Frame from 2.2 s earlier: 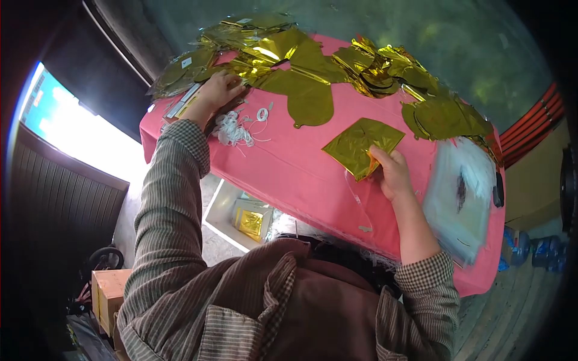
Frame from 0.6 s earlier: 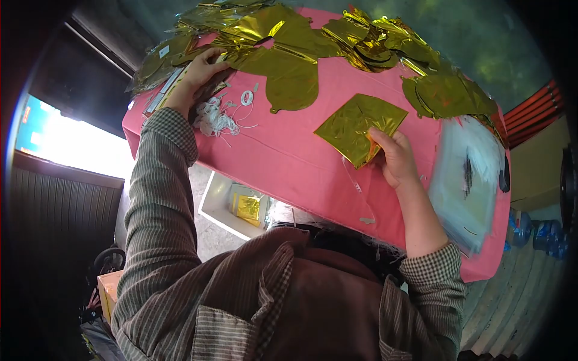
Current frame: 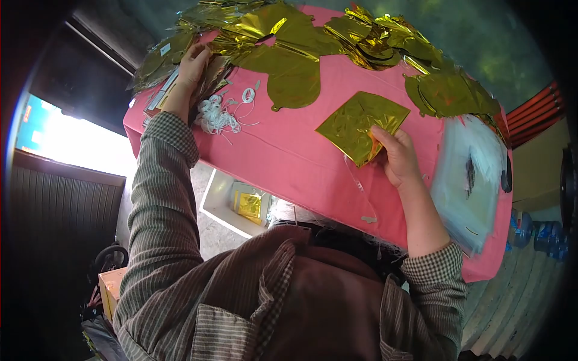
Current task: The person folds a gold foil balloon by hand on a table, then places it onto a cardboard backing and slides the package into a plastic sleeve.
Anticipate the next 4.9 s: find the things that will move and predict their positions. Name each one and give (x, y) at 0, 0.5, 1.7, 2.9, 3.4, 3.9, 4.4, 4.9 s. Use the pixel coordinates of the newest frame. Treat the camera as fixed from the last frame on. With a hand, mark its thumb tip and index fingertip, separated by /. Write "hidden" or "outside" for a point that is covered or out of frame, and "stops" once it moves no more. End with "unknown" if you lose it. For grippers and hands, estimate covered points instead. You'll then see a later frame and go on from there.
folded gold foil balloon: (362, 126) (362, 127) (362, 127) (412, 99) (399, 122) (418, 121) (423, 123) (416, 125)
gray cardboard backing card: hidden hidden (222, 82) (332, 151) (334, 163) stops
small white ribbon coil: (248, 95) (248, 95) (248, 95) (248, 95) (252, 83) (258, 68) (321, 114) (323, 146)
left hand: (209, 48)/(210, 43) (216, 44)/(210, 45) (232, 61)/(232, 52) (305, 116)/(306, 107) (250, 90)/(246, 88) (256, 66)/(253, 66) (316, 104)/(316, 102) (310, 135)/(313, 128)
right hand: (376, 125)/(369, 128) (375, 125)/(368, 129) (376, 125)/(368, 128) (434, 110)/(425, 105) (421, 128)/(413, 118) (439, 132)/(431, 123) (445, 134)/(438, 126) (437, 135)/(431, 129)

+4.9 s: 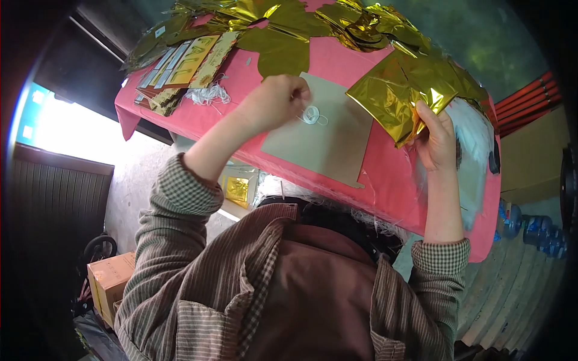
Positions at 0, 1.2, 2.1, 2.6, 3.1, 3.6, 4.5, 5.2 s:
folded gold foil balloon: (401, 94) (368, 103) (334, 124) (334, 124) (334, 128) (332, 127) (335, 127) (337, 127)
left hand: (299, 104)/(302, 99) (288, 92)/(292, 83) (325, 150)/(338, 121) (323, 150)/(340, 123) (323, 149)/(340, 123) (324, 150)/(339, 123) (334, 146)/(344, 109) (334, 145)/(347, 109)
right hand: (422, 103)/(415, 98) (389, 110)/(379, 101) (344, 125)/(340, 130) (347, 124)/(342, 129) (362, 134)/(368, 105) (348, 173)/(360, 106) unknown

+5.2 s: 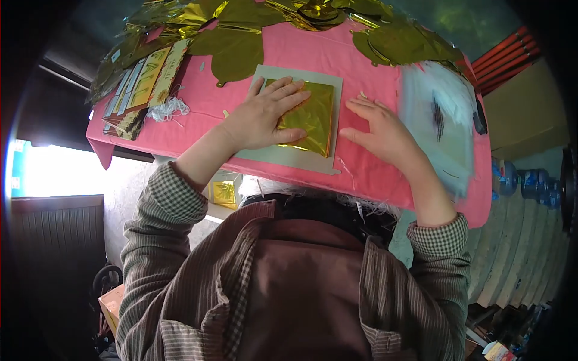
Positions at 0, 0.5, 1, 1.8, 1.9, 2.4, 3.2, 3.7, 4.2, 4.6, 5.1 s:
folded gold foil balloon: (299, 115) (341, 111) stops
left hand: (300, 134)/(307, 93) (342, 130)/(344, 90) (346, 132)/(350, 92) (348, 132)/(352, 93) (348, 131)/(352, 93) (346, 130)/(351, 93) (348, 131)/(351, 92) (348, 132)/(352, 94) (349, 133)/(354, 89) (318, 120)/(308, 75) (425, 121)/(429, 109)
right hand: (346, 133)/(351, 102) (366, 162)/(374, 149) (389, 190)/(386, 187) (387, 112)/(384, 107) (387, 111)/(385, 107) (382, 99)/(384, 98) (380, 75)/(384, 78) (375, 82)/(379, 77) (348, 148)/(359, 82) unknown

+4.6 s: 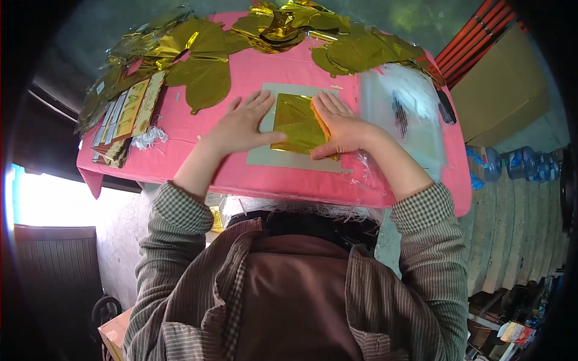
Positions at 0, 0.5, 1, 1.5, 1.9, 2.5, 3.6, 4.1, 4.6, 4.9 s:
folded gold foil balloon: (303, 125) (303, 125) (303, 125) (303, 125) (303, 125) (303, 125) (305, 122) (279, 118) stops
gray cardboard backing card: (297, 126) (297, 126) (297, 126) (297, 126) (297, 126) (297, 126) (297, 124) (273, 121) stops
clear plastic sleeve with printed text: (400, 117) (400, 117) (400, 117) (403, 115) (404, 101) (197, 122) (191, 120) stops
left hand: (282, 135)/(270, 96) (382, 119)/(386, 108) (393, 150)/(397, 135) (403, 137)/(396, 134) (387, 83)/(385, 79) (182, 144)/(185, 135) (265, 107)/(262, 110) (240, 114)/(235, 115) (253, 100)/(253, 105) (229, 100)/(231, 99)

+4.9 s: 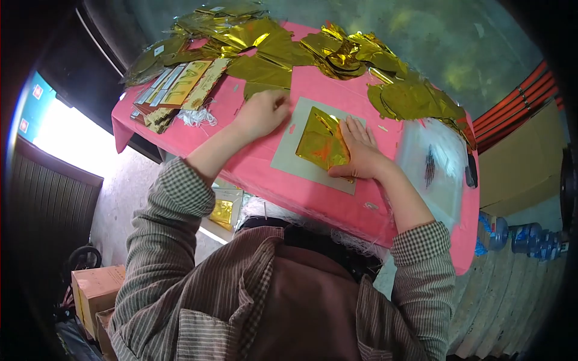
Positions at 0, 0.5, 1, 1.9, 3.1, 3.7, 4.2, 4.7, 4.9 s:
clear plastic sleeve with printed text: (242, 112) (237, 113) (236, 114) (262, 108) stops
left hand: (288, 109)/(289, 109) (280, 126)/(283, 114) (276, 118)/(271, 114) (304, 116)/(298, 115) (284, 135)/(281, 121) (289, 143)/(282, 126) (290, 138)/(284, 130) (290, 130)/(289, 127) (287, 134)/(291, 133)

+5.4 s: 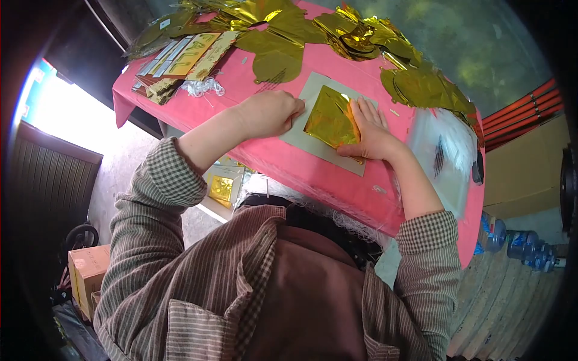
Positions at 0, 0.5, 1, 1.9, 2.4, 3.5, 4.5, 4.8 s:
folded gold foil balloon: (334, 120) (334, 120) (334, 120) (334, 120) (336, 124) (335, 126) (342, 129) (344, 127)
clear plastic sleeve with printed text: (270, 86) (269, 87) (270, 85) (268, 85) (265, 88) (270, 93) (278, 99) (278, 97)
left hand: (288, 118)/(294, 114) (291, 122)/(289, 120) (284, 144)/(282, 124) (294, 145)/(281, 123) (288, 149)/(276, 130) (311, 115)/(305, 110) (323, 134)/(326, 114) (325, 133)/(327, 105)

